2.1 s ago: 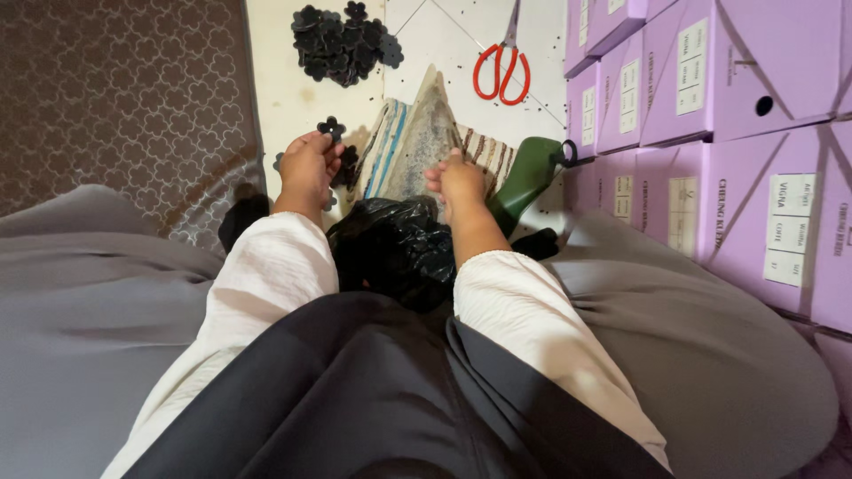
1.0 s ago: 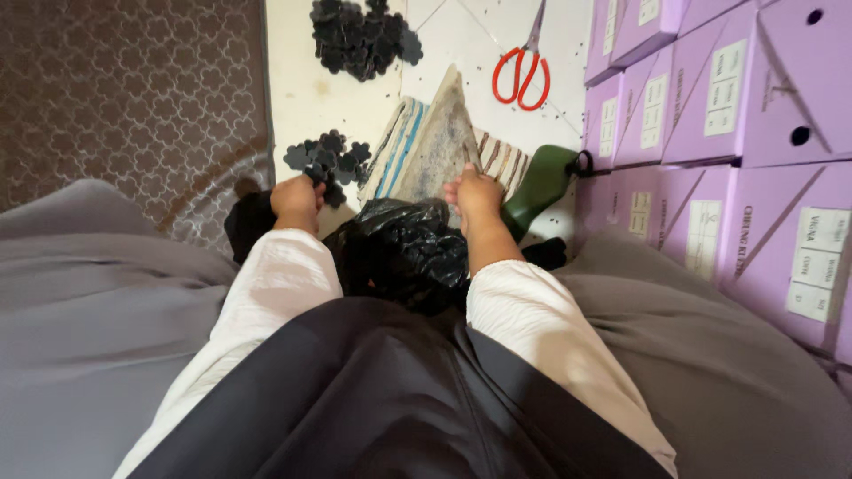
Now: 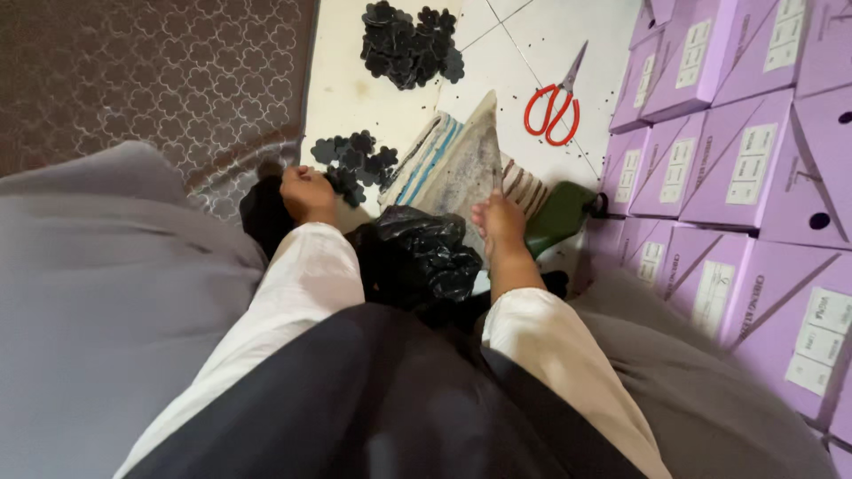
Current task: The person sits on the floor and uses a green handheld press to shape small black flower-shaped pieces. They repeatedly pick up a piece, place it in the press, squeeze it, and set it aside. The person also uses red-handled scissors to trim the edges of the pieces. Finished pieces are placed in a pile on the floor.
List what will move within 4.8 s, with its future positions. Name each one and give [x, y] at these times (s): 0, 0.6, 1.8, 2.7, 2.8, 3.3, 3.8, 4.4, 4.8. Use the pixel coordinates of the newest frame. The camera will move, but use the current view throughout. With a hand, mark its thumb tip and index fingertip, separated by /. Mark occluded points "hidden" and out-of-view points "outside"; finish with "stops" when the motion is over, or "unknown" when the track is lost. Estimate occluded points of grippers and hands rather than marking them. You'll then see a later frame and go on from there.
thin metal hole punch: [495, 182] [497, 177] [623, 141] [632, 121] [610, 116] [508, 178] [497, 172] [474, 163] [477, 165]
black flower-shaped piece: hidden [352, 147] [561, 101] [571, 85] [540, 80] [463, 159] stops
left hand: [314, 163]/[305, 157] [364, 155]/[347, 141] [546, 111]/[551, 97] [558, 84]/[556, 82] [528, 90]/[528, 87] [459, 159]/[453, 154] [454, 162]/[437, 154] [460, 164]/[430, 158] [460, 166]/[431, 160]
right hand: [494, 184]/[482, 196] [498, 184]/[488, 197] [570, 122]/[592, 134] [586, 96]/[605, 114] [568, 112]/[576, 128] [505, 177]/[504, 167] [501, 165]/[497, 165] [485, 166]/[482, 162] [481, 167]/[479, 164]

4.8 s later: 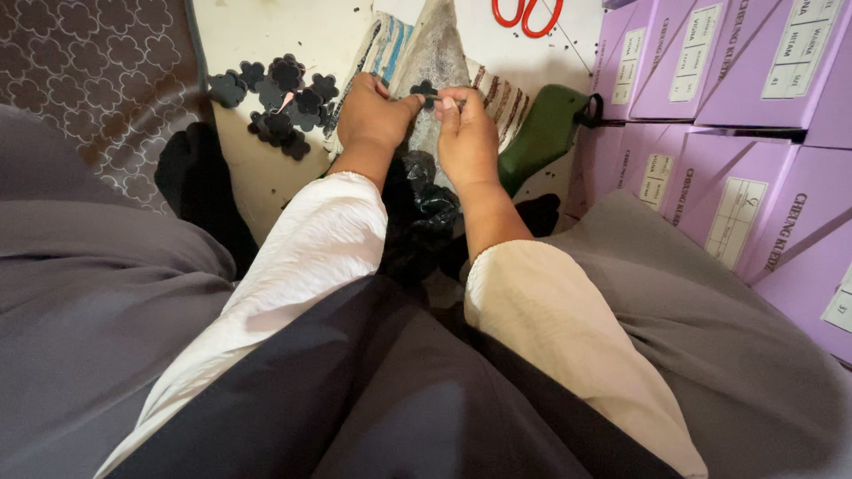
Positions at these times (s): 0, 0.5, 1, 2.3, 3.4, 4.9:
green plastic shoe last: [539, 132] [539, 132] [539, 132] [539, 132] [536, 130] [521, 73]
thin metal hole punch: [442, 98] [444, 97] [442, 101] [440, 86] [433, 81] [432, 82]
left hand: [421, 103]/[383, 100] [419, 105]/[381, 102] [419, 101]/[378, 90] [434, 95]/[438, 67] [431, 90]/[432, 77] [424, 92]/[430, 84]
right hand: [447, 101]/[444, 96] [447, 100]/[444, 94] [448, 104]/[446, 99] [434, 94]/[439, 83] [502, 134]/[527, 162] [475, 88]/[502, 81]

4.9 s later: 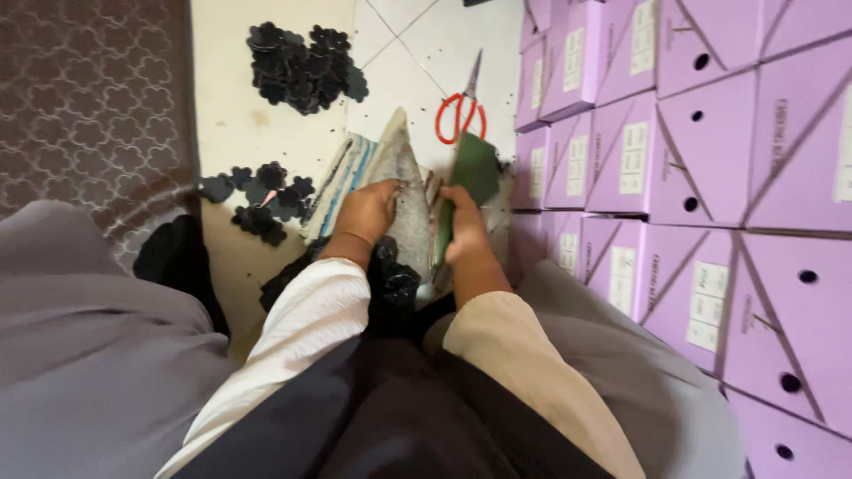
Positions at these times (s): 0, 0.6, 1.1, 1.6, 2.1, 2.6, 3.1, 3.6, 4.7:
green plastic shoe last: [469, 180] [412, 190] [422, 187] [414, 191] [416, 194] [416, 197] [418, 197] [421, 197] [425, 191]
right hand: [436, 190]/[455, 185] [399, 234]/[433, 188] [405, 229]/[434, 190] [399, 234]/[426, 188] [403, 238]/[447, 188] [404, 239]/[433, 193] stops

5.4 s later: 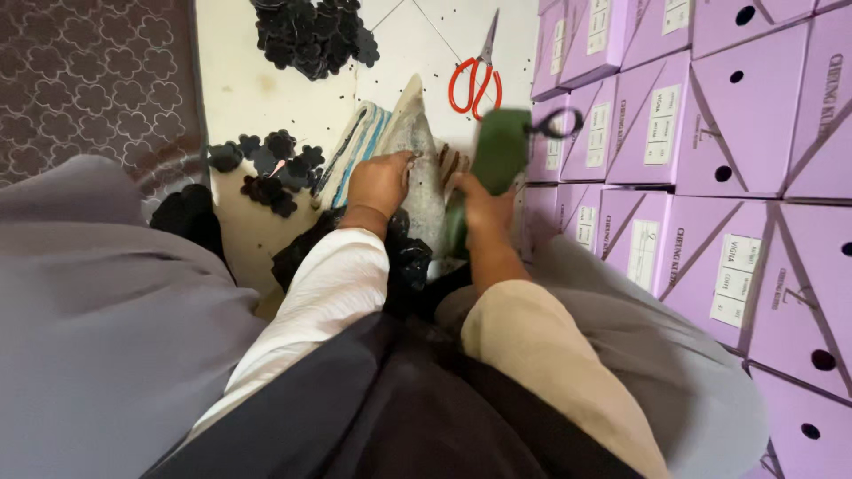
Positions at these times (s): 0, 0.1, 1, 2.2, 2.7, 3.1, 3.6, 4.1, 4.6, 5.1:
green plastic shoe last: [494, 160] [498, 182] [504, 203] stops
thin metal hole punch: [415, 154] [415, 154] [428, 156] [414, 136] [400, 136] [426, 145] [439, 159] [439, 164] [405, 210] [369, 259]
black flower-shaped piece: hidden hidden [407, 160] [400, 122] [358, 108] [328, 125] [324, 80] hidden hidden hidden
crumpled black plastic bag: [398, 262] [398, 262] [398, 262] [398, 262] [398, 262] [398, 262] [398, 262] [398, 262] [398, 262] [378, 267]
left hand: [408, 163]/[410, 159] [408, 162]/[411, 156] [379, 165]/[378, 143] [395, 133]/[388, 119] [361, 116]/[344, 104] [326, 128]/[315, 120] [328, 86]/[316, 80] [235, 164]/[232, 163] [284, 164]/[276, 152] [293, 152]/[277, 139]
right hand: [460, 178]/[501, 173] [470, 185]/[499, 186] [427, 157]/[427, 152] [423, 138]/[416, 166] [411, 140]/[405, 161] [429, 152]/[416, 173] [444, 164]/[430, 183] [436, 172]/[430, 184] [377, 196]/[371, 205] [384, 264]/[388, 270]

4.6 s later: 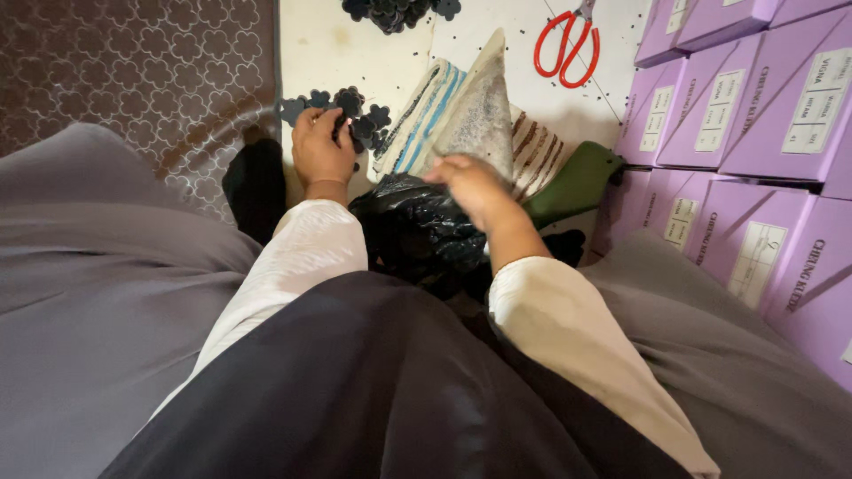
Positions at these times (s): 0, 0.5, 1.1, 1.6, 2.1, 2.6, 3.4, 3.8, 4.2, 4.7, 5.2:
thin metal hole punch: [464, 181] [421, 229] [466, 157] [472, 165] [470, 166] [473, 166] [490, 149] [494, 142] [488, 134] [483, 136] [479, 136]
black flower-shaped piece: hidden [350, 100] [450, 107] [352, 106] hidden hidden hidden hidden hidden hidden hidden
black flower-shaped piece: hidden hidden hidden hidden [343, 121] [355, 111] [470, 137] [467, 135] stops
crumpled black plastic bag: [415, 226] [416, 243] [460, 247] stops
left hand: [345, 123]/[338, 110] [356, 111]/[341, 96] [453, 115]/[438, 106] [358, 98]/[342, 80] [344, 116]/[333, 103] [351, 98]/[362, 106] [461, 151]/[471, 116] [448, 137]/[448, 111] [456, 140]/[425, 110] [460, 139]/[432, 114] [461, 138]/[430, 118]
right hand: [435, 164]/[428, 172] [435, 236]/[440, 243] [462, 156]/[453, 162] [480, 148]/[472, 156] [483, 149]/[475, 159] [481, 151]/[475, 162] [502, 134]/[499, 139] [510, 133]/[505, 135] [501, 132]/[501, 133] [490, 134]/[492, 131] [484, 138]/[487, 135]

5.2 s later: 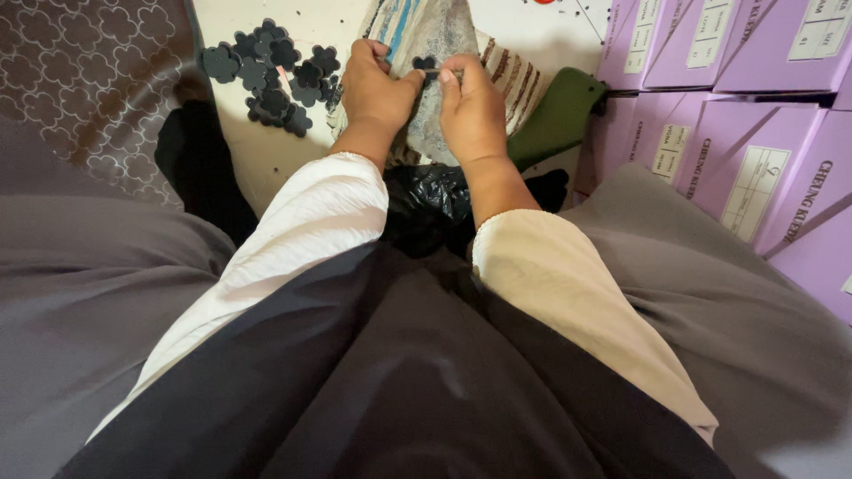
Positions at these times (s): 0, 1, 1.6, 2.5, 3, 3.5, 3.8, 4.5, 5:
green plastic shoe last: [556, 116] [556, 116] [554, 116] [488, 3] [469, 34] [454, 40] [453, 60] [480, 24] [475, 21]
left hand: [420, 76]/[382, 55] [432, 70]/[435, 43] [435, 66]/[435, 56] [434, 68]/[436, 57] [428, 69]/[437, 60] stops
right hand: [445, 74]/[448, 69] [432, 70]/[436, 64] [516, 117]/[561, 149] [446, 90]/[515, 20] [442, 110]/[496, 40] [437, 113]/[475, 44] [443, 127]/[497, 44] [444, 104]/[512, 38] [438, 101]/[494, 34]

